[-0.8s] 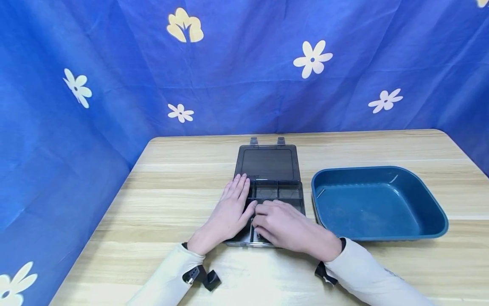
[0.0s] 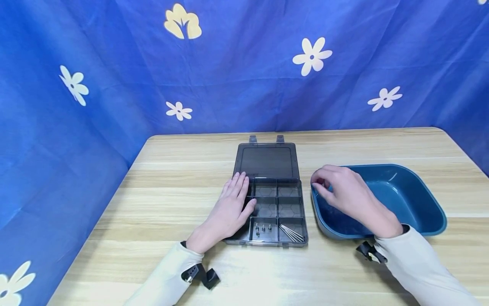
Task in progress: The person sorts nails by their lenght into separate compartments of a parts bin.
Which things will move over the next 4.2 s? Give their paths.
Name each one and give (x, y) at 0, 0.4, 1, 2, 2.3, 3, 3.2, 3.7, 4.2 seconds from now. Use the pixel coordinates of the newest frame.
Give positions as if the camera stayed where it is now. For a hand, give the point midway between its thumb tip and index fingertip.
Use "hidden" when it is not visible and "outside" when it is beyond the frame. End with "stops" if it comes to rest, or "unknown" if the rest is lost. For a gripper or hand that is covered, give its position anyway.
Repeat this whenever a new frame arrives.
short nail: hidden hidden hidden hidden hidden (310, 202) (298, 208) hidden hidden
right hand: (300, 184) (309, 196) (319, 213) (312, 191) (305, 190) (298, 200) (286, 208) (257, 233) (256, 237)

